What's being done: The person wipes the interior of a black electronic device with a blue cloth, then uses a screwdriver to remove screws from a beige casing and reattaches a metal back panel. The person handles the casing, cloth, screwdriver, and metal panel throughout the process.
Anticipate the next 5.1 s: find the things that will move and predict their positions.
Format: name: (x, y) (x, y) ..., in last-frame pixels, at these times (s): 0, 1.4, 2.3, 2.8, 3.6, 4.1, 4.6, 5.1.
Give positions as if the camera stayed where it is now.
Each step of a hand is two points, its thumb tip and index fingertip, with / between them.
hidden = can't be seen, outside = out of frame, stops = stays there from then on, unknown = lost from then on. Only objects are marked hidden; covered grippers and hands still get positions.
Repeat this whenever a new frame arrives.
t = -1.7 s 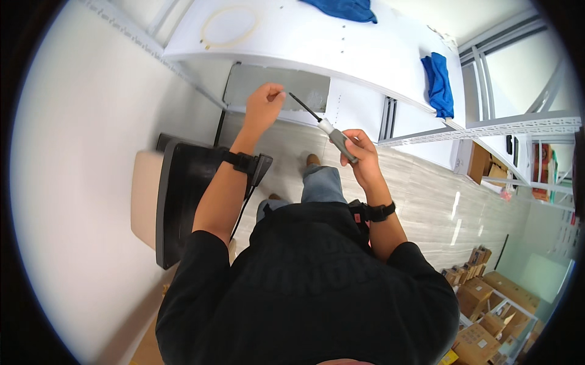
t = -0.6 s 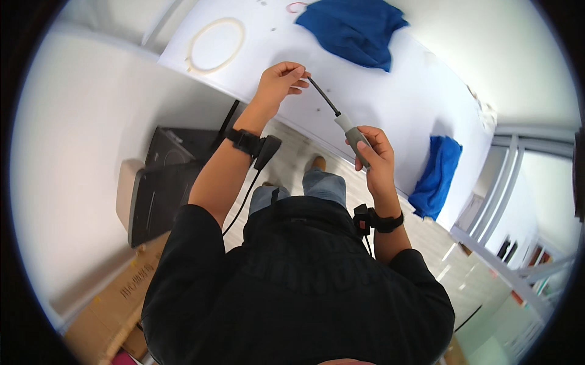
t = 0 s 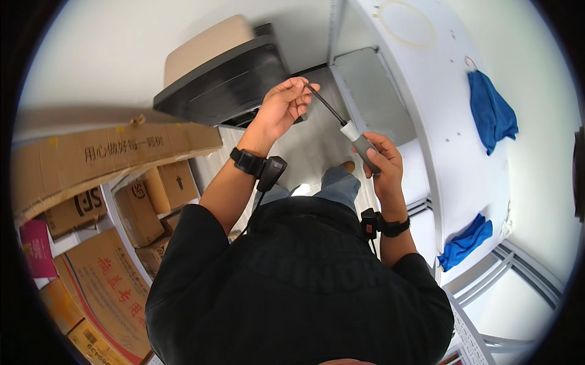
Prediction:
screwdriver with grey and white handle: (352, 133) (205, 145) (184, 140) (193, 137) (184, 138) (200, 153) (235, 156) (316, 153)
small screw: (305, 83) (153, 113) hidden hidden hidden hidden hidden hidden
left hand: (301, 81)/(306, 82) (175, 112)/(174, 108) (177, 100)/(171, 88) (178, 98)/(172, 87) (174, 98)/(172, 86) (174, 97)/(172, 85) (173, 98)/(171, 85) (235, 101)/(237, 99)
right hand: (369, 152)/(365, 136) (211, 160)/(214, 146) (190, 164)/(199, 152) (197, 162)/(218, 150) (191, 159)/(201, 151) (213, 172)/(217, 167) (251, 178)/(253, 172) (334, 181)/(331, 168)

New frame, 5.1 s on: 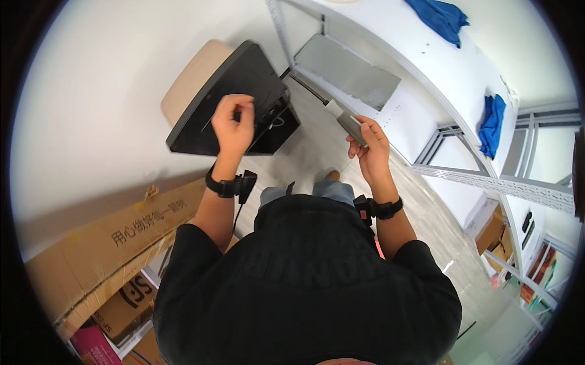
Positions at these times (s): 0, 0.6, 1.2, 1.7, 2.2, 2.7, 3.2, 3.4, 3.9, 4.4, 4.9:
screwdriver with grey and white handle: (336, 111) (434, 109) (443, 87) (403, 79) (336, 116) (259, 173) (245, 173) (246, 173) (242, 171) stops
small screw: (428, 44) (428, 44) (427, 46) (359, 50) (281, 116) (227, 170) hidden hidden hidden hidden hidden
left hand: (248, 103)/(249, 99) (410, 52)/(411, 46) (424, 47)/(424, 46) (351, 51)/(355, 51) (274, 118)/(279, 114) (225, 170)/(231, 166) (217, 152)/(221, 150) (218, 150)/(221, 148) (216, 150)/(219, 147) (216, 148)/(206, 142) (216, 148)/(206, 142)
right hand: (365, 124)/(356, 118) (441, 129)/(439, 117) (452, 105)/(449, 93) (419, 90)/(411, 79) (356, 118)/(345, 111) (274, 178)/(267, 165) (253, 184)/(254, 172) (251, 184)/(252, 172) (248, 183)/(250, 171) stops

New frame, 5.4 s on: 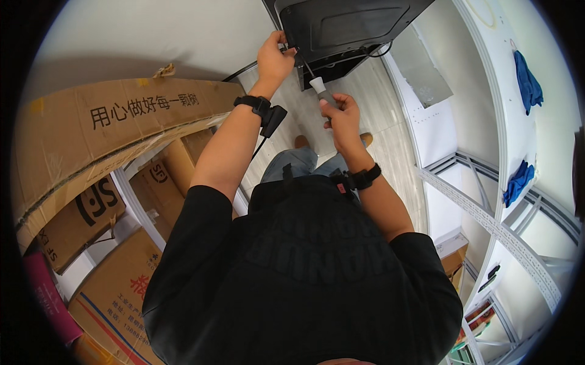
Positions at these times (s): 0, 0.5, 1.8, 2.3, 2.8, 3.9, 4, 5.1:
screwdriver with grey and white handle: (319, 87) (316, 88) (318, 85) (321, 85) (324, 89) (418, 114) (428, 115) (500, 140)
left hand: (293, 50)/(286, 37) (293, 50)/(287, 37) (292, 49)/(285, 36) (293, 49)/(286, 36) (293, 46)/(285, 35) (347, 76)/(344, 75) (359, 76)/(358, 75) (506, 102)/(505, 100)
right hand: (325, 98)/(330, 96) (323, 96)/(322, 100) (327, 90)/(323, 96) (338, 89)/(329, 96) (341, 91)/(333, 98) (430, 125)/(423, 123) (437, 125)/(430, 123) (501, 153)/(501, 147)

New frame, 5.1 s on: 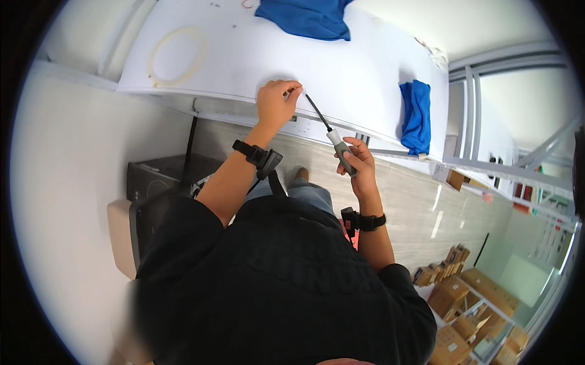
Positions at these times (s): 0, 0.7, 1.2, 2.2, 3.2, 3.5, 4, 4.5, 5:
screwdriver with grey and white handle: (335, 139) (267, 187) (233, 246) (213, 257) (210, 257) stops
small screw: (301, 88) (218, 190) (208, 243) hidden hidden hidden hidden hidden hidden
left hand: (301, 89)/(300, 87) (214, 194)/(217, 191) (205, 245)/(207, 243) (186, 251)/(187, 249) (185, 251)/(180, 250) stops
right hand: (347, 152)/(343, 141) (284, 186)/(275, 180) (247, 246)/(238, 241) (222, 262)/(219, 254) (218, 262)/(220, 253) (216, 261)/(219, 257) (216, 260)/(220, 259) (213, 260)/(219, 260) (211, 261)/(216, 258)

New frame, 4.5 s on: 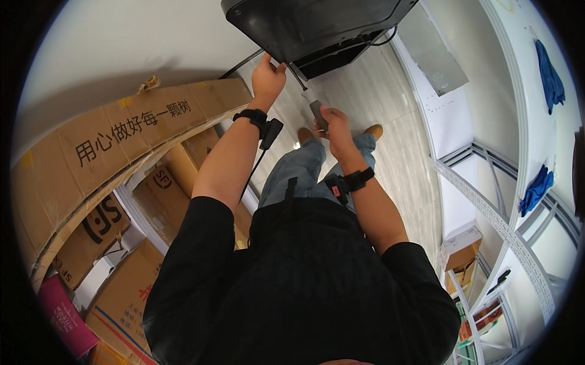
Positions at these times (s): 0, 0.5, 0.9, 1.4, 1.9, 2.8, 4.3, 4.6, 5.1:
screwdriver with grey and white handle: (311, 98) (309, 97) (310, 97) (324, 104) (326, 106) (366, 107) (399, 79) (400, 83) (407, 86)
left hand: (284, 65)/(276, 56) (283, 65)/(276, 56) (282, 64)/(275, 56) (283, 62)/(276, 55) (274, 52)/(260, 40) (275, 49)/(260, 40) (402, 80)/(402, 80) (407, 84)/(404, 85) (414, 86)/(410, 89)
right hand: (321, 104)/(318, 111) (317, 102)/(317, 107) (324, 100)/(318, 104) (339, 107)/(332, 111) (339, 111)/(335, 112) (380, 118)/(375, 116) (455, 94)/(454, 96) (459, 104)/(459, 106) (452, 100)/(453, 105)

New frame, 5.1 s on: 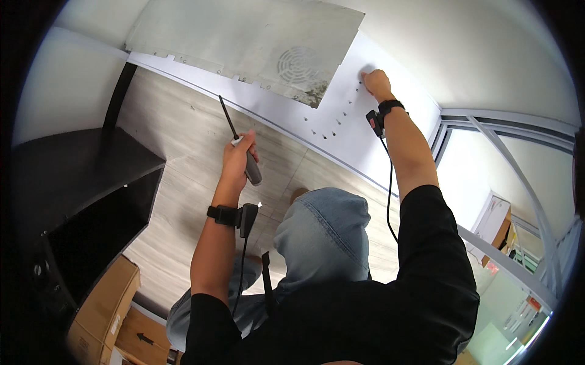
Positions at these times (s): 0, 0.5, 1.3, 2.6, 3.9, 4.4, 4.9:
screwdriver with grey and white handle: (239, 143) (267, 107) (270, 87) (168, 90) (154, 347) (141, 347) (135, 348)
metal back panel with vent: (251, 41) (251, 41) (249, 35) (265, 13) (133, 236) (131, 240) (117, 206)
left hand: (252, 131)/(251, 141) (275, 93)/(280, 97) (284, 72)/(290, 76) (182, 80)/(192, 72) (143, 346)/(143, 337) (131, 347)/(131, 336) (125, 351)/(123, 336)
right hand: (362, 74)/(369, 81) (375, 68)/(375, 68) (333, 84)/(332, 74) outside unknown

